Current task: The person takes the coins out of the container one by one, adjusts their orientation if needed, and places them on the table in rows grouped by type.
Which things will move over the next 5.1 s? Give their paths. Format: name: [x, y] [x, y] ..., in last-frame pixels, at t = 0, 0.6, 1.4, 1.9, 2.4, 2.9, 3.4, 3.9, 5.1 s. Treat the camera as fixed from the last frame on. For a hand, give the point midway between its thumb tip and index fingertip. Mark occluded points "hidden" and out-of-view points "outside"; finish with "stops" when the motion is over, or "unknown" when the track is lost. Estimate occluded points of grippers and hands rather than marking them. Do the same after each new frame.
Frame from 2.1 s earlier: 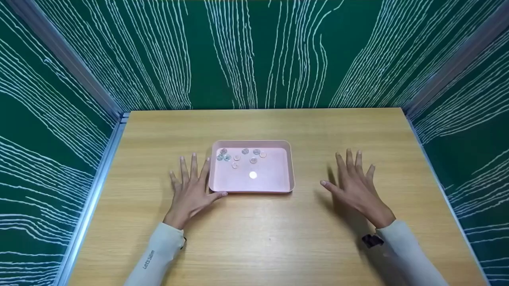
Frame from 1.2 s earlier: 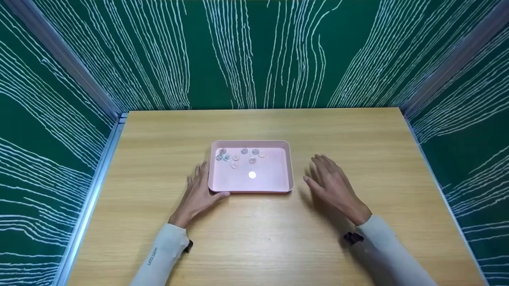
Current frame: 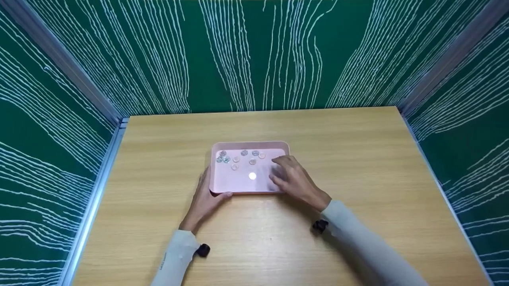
copper coin: [252, 176] [252, 176] [252, 176] [253, 176] [252, 177] [252, 177] [258, 170] [275, 166] [302, 166]
right hand: [282, 167] [269, 173] [262, 175] [263, 176] [262, 176] [261, 177] [270, 170] [286, 166] [312, 164]

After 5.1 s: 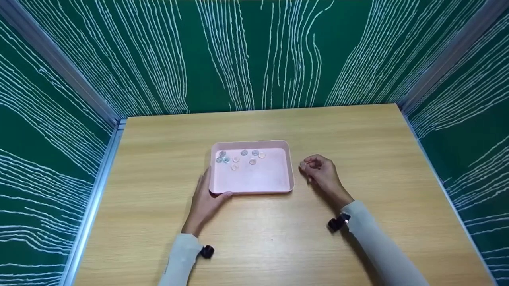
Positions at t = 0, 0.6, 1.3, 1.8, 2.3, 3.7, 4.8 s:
right hand: [312, 163] [316, 163] [321, 164] [320, 163] [313, 161] [279, 160] [263, 161]

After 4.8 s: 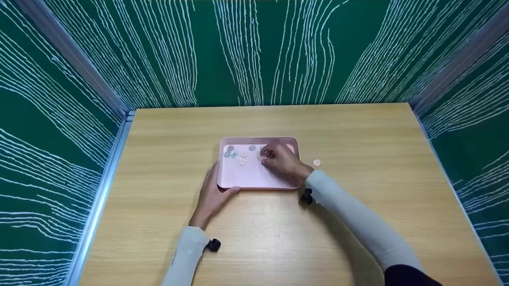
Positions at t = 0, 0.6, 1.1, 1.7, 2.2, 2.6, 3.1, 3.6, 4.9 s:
copper coin: [260, 157] [260, 157] [261, 158] [263, 158] [269, 157] [283, 155] [297, 156] [316, 164] [326, 163]
right hand: [271, 157] [269, 156] [271, 156] [273, 157] [279, 157] [293, 154] [307, 154] [326, 161] [338, 160]

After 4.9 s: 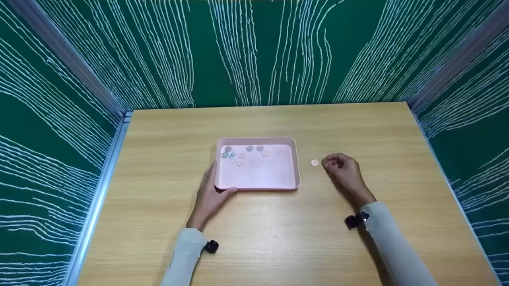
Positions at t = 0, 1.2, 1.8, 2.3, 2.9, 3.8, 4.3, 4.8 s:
right hand: [336, 160] [336, 161] [327, 158] [314, 155] [293, 152] [278, 153] stops

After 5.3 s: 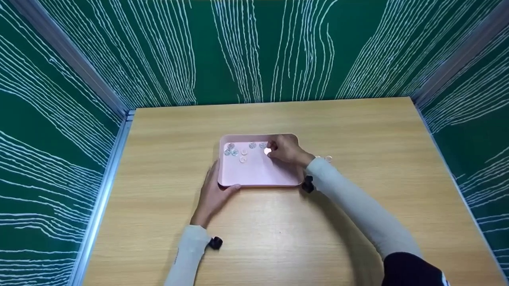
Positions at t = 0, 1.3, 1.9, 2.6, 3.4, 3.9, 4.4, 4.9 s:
copper coin: [267, 151] [277, 156] [295, 157] [321, 159] [337, 161] stops
right hand: [278, 151] [289, 155] [307, 156] [334, 159] [348, 157] stops

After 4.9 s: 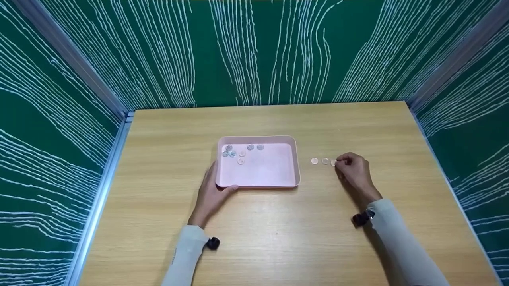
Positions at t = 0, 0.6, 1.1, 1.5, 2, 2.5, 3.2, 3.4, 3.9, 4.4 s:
right hand: [346, 161] [345, 160] [338, 157] [324, 157] [313, 151] [298, 153] [282, 153] [277, 154] [269, 153] [262, 154]

